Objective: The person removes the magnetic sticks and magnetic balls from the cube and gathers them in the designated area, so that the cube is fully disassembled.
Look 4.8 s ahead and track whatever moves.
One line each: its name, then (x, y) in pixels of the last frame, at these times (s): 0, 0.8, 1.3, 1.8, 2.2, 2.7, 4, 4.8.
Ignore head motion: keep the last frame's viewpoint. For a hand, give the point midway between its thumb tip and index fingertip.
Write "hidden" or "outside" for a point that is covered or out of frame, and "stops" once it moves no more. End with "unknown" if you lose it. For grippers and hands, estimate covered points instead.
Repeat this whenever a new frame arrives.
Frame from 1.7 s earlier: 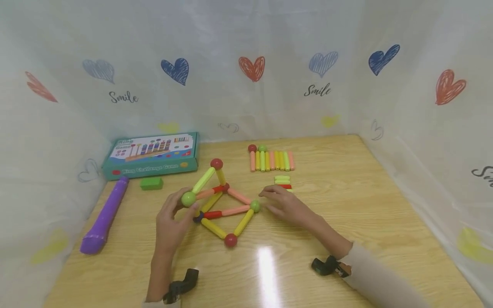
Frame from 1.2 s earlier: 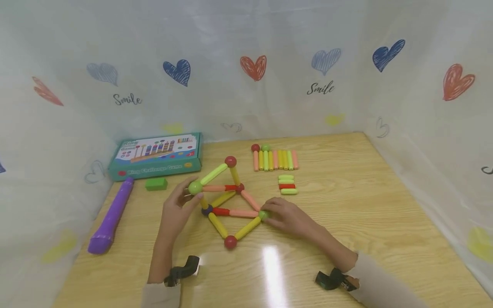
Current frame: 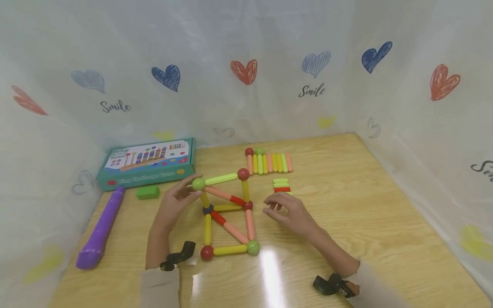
red magnetic ball: (243, 174) (248, 176) (248, 177) (253, 172) (269, 144) (269, 148) (266, 151) (266, 151)
right hand: (263, 211) (241, 180) (239, 182) (244, 174) (265, 143) (267, 147) (266, 148) (261, 145)

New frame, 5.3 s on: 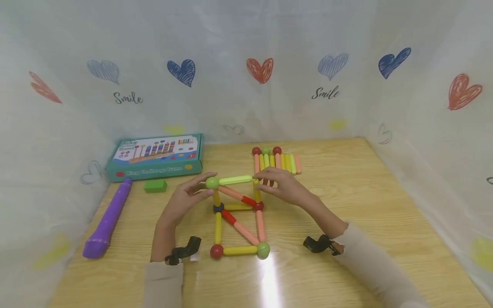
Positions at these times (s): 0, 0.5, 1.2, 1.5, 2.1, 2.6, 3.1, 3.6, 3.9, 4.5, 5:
long yellow magnetic stick: (257, 191) (275, 204) (292, 182) (308, 163) (308, 162) (302, 165) stops
long lime-green magnetic stick: (235, 180) (235, 180) (235, 180) (235, 180) (235, 180) (235, 180) (235, 180) (239, 192) (260, 184) (288, 172) (299, 169)
right hand: (255, 186) (278, 205) (297, 185) (310, 165) (310, 164) (304, 172) (262, 180) (246, 192) (266, 184) (296, 174) (305, 171)

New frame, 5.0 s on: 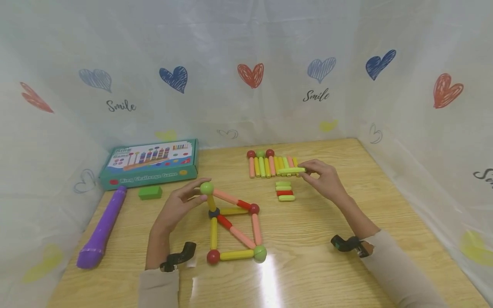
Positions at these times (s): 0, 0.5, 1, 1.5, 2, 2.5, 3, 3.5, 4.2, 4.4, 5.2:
long lime-green magnetic stick: (292, 170) (302, 163) (305, 163) (300, 166) stops
short red magnetic stick: (244, 204) (244, 204) (244, 204) (244, 204) (244, 204) (244, 204) (243, 202) (251, 197) (285, 203) stops
right hand: (298, 172) (308, 165) (309, 166) (302, 175) (299, 171) (250, 204) (241, 206) (251, 201) (287, 205) (289, 206) (247, 202)

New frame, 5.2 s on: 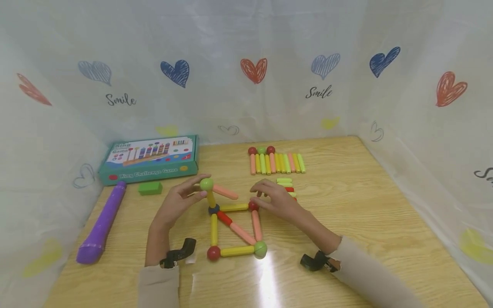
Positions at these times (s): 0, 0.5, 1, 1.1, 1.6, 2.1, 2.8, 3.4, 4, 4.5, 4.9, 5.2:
long pink magnetic stick: (226, 192) (226, 193) (233, 196) (238, 191) (275, 170) (301, 160) (309, 160) stops
green magnetic ball: (206, 184) (206, 184) (205, 183) (205, 184) (205, 184) (206, 185) (206, 185) (207, 184) (205, 189) (205, 189) (209, 186) (240, 165)
left hand: (204, 186) (204, 186) (203, 185) (203, 186) (203, 186) (203, 186) (203, 186) (203, 184) (206, 204) stops
right hand: (249, 199) (230, 199) (240, 200) (245, 197) (281, 176) (305, 165) (311, 166) (306, 159) (232, 187) (201, 192) (205, 188) (236, 166)

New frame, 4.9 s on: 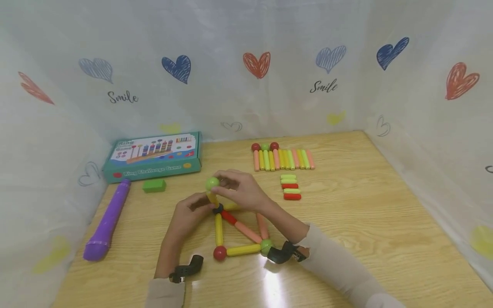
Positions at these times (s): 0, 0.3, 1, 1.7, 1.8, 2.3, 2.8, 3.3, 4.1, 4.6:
green magnetic ball: (213, 184) (244, 162) (286, 140) (283, 145) stops
long yellow magnetic stick: (213, 198) (213, 198) (213, 198) (214, 198) (214, 198) (214, 198) (214, 199) (218, 200) (260, 175) (297, 164)
right hand: (209, 186) (240, 164) (283, 141) (281, 144) (281, 144) (278, 144) (232, 178) (217, 200) (265, 175) (302, 166)

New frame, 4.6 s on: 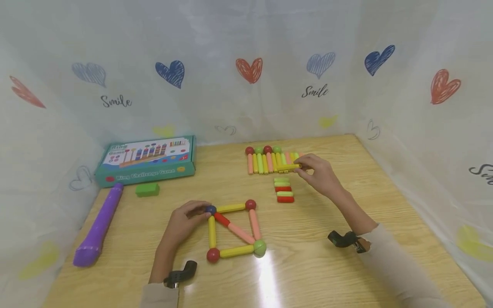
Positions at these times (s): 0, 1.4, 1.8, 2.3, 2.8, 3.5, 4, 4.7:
magnetic stick-and-ball frame: (233, 229) (234, 229) (234, 229) (234, 228) (233, 218) stops
long yellow magnetic stick: (289, 167) (309, 162) (310, 161) (310, 161) (310, 161) (310, 161) (310, 161) hidden
green magnetic ball: (260, 248) (260, 248) (260, 248) (260, 248) (260, 230) (263, 231) (268, 225) (295, 153)
right hand: (294, 168) (310, 169) (303, 175) (262, 239) (255, 235) (253, 236) (258, 228) (290, 153)

